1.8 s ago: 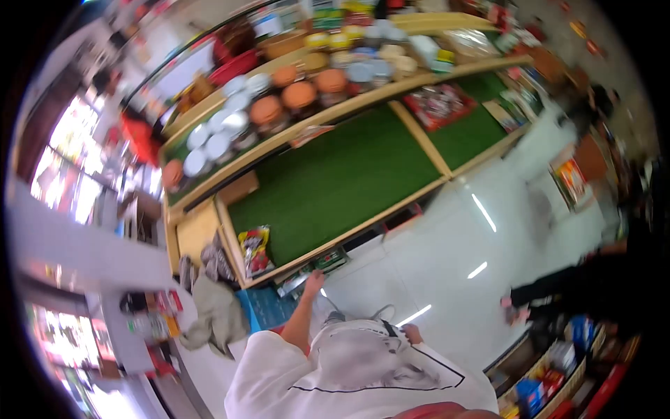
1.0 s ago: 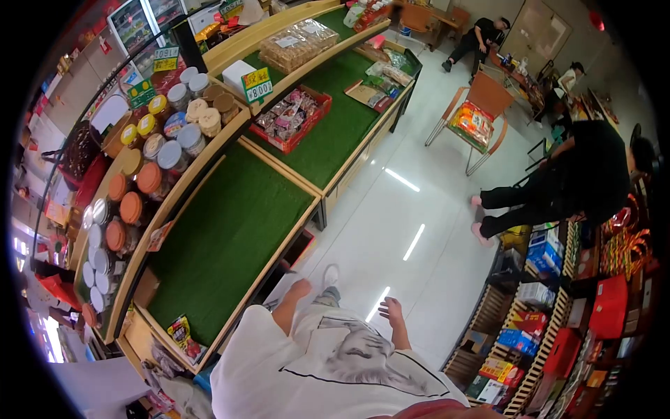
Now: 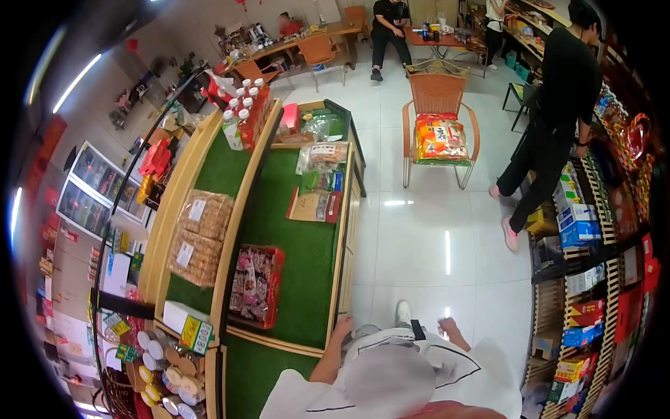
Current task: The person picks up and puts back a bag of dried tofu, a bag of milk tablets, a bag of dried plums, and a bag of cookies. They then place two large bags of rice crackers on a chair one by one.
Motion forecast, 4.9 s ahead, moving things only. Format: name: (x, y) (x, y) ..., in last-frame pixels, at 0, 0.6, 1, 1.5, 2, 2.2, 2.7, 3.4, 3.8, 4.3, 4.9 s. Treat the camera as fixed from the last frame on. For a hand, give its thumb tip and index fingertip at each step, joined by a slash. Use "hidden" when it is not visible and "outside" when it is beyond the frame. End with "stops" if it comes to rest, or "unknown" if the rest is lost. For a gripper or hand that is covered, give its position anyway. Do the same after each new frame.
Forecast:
tan and dark red kraft snack pouch: (312, 206) (312, 206) (312, 206) (309, 203) (310, 200) (307, 195) (309, 235) (303, 347) (314, 403) outside outside
left hand: (350, 318)/(350, 318) (329, 244)/(328, 244) (321, 230)/(318, 232) (317, 206)/(322, 221) (315, 194)/(312, 199) (311, 193)/(309, 197) (309, 237)/(306, 240) (316, 353)/(317, 355) (333, 402)/(332, 403) outside outside
right hand: (437, 321)/(437, 325) (419, 252)/(420, 255) (361, 184)/(364, 185) (323, 186)/(319, 179) (324, 193)/(326, 194) (318, 192)/(322, 195) (306, 220)/(314, 231) (299, 336)/(302, 339) (311, 395)/(304, 398) outside outside

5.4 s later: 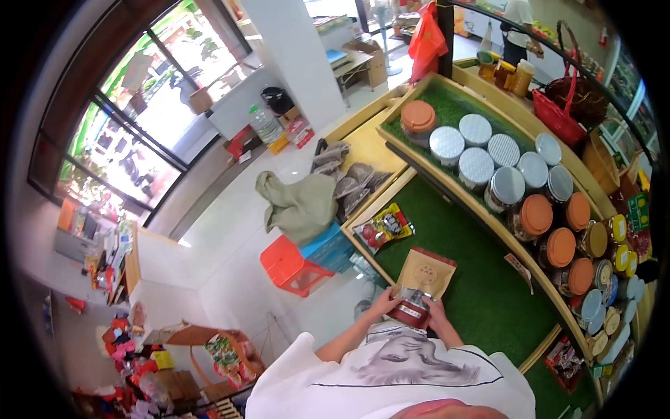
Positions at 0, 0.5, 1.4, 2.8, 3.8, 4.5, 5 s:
tan and dark red kraft snack pouch: (421, 286) (395, 227) (388, 222) stops
left hand: (401, 299)/(397, 288) (370, 231)/(368, 218) (355, 297)/(357, 289) (474, 402)/(469, 399) outside outside outside
right hand: (423, 298)/(428, 290) (392, 241)/(399, 239) (414, 355)/(416, 354) outside outside unknown

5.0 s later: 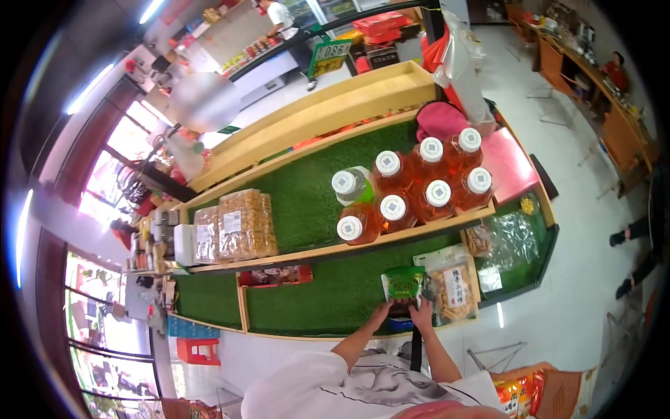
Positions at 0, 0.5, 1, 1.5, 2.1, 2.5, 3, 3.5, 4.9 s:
green snack bag: (403, 289) (404, 293) (323, 339) (254, 378) (204, 362) (192, 361) (173, 347) (164, 318) (162, 305)
left hand: (390, 300)/(392, 305) (399, 298)/(395, 296) (316, 356)/(315, 348) (256, 388)/(255, 384) (206, 369)/(210, 369) (196, 367)/(200, 367) (177, 354)/(180, 353) (169, 325)/(171, 322) (175, 315)/(171, 308)
right hand: (408, 307)/(420, 296) (410, 301)/(417, 300) (329, 345)/(327, 339) (257, 378)/(259, 377) (209, 361)/(210, 361) (195, 360)/(198, 360) (174, 346)/(176, 347) (170, 319)/(171, 318) (170, 317)/(170, 311)

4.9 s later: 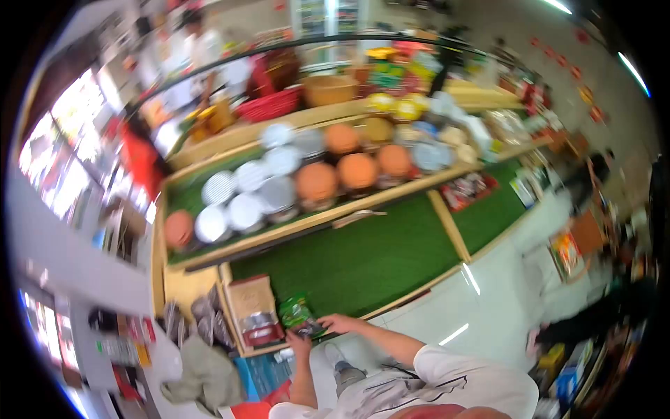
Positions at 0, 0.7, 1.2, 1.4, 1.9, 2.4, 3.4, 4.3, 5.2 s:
white, blue and yellow milk tablet pouch: (523, 194) (523, 194) (523, 194) (523, 194) (523, 194) (523, 194) (526, 187) (544, 238) (527, 304)
left hand: (305, 336)/(286, 328) (489, 318)/(489, 313) (456, 299)/(451, 298) (483, 279)/(480, 281) (518, 249)/(513, 249) (527, 222)/(525, 223) (533, 190)/(527, 194) (557, 240)/(549, 249) (542, 299)/(533, 312)
right hand: (329, 332)/(316, 322) (535, 388)/(533, 388) (515, 341)/(510, 343) (534, 317)/(530, 320) (542, 304)/(538, 306) (561, 234)/(558, 237) (532, 192)/(528, 192) (553, 235)/(546, 236) (537, 289)/(528, 296)

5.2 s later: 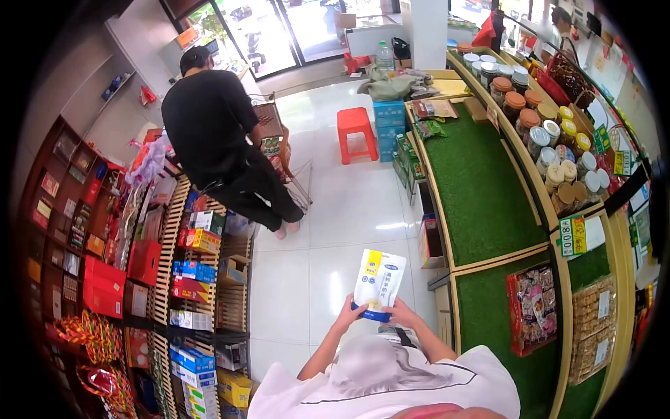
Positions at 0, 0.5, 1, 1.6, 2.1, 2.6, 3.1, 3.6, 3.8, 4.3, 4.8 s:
white, blue and yellow milk tablet pouch: (377, 284) (403, 222) (404, 156) (423, 120) (443, 115) (439, 114) (444, 115) (441, 105) (446, 107) (445, 115) (445, 115)
left hand: (368, 305)/(358, 294) (390, 236)/(383, 228) (391, 166)/(389, 161) (409, 130)/(406, 126) (426, 123)/(428, 117) (426, 117)/(426, 112) (433, 118)/(435, 114) (427, 112)/(430, 106) (431, 109)/(433, 103) (396, 142)/(400, 139) (420, 201)/(424, 203)
right hand: (384, 310)/(383, 298) (402, 247)/(404, 240) (402, 179)/(407, 178) (420, 134)/(424, 136) (436, 128)/(441, 130) (435, 127)/(437, 134) (437, 127)/(439, 133) (435, 118)/(438, 128) (434, 121)/(440, 129) (366, 217)/(364, 225) (341, 210)/(343, 214)

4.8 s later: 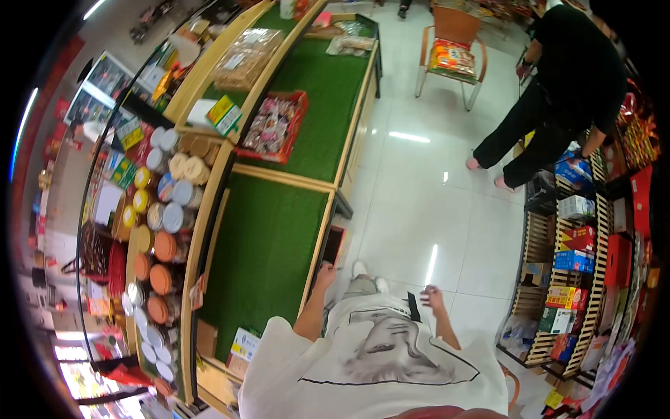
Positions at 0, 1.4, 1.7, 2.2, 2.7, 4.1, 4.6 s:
clear bag of cookies with white label: (352, 45) (352, 45) (352, 45) (352, 45) (352, 45) (345, 47) (372, 78)
left hand: (335, 268)/(331, 266) (368, 136)/(367, 141) (377, 112)/(374, 116) (368, 78)/(368, 81) (358, 82)/(355, 88) (351, 39)/(346, 46) (387, 63)/(384, 76)
right hand: (427, 288)/(425, 286) (449, 162)/(449, 167) (453, 120)/(453, 124) (434, 100)/(435, 106) (391, 50)/(392, 54) (356, 38)/(353, 41) (383, 64)/(376, 71)

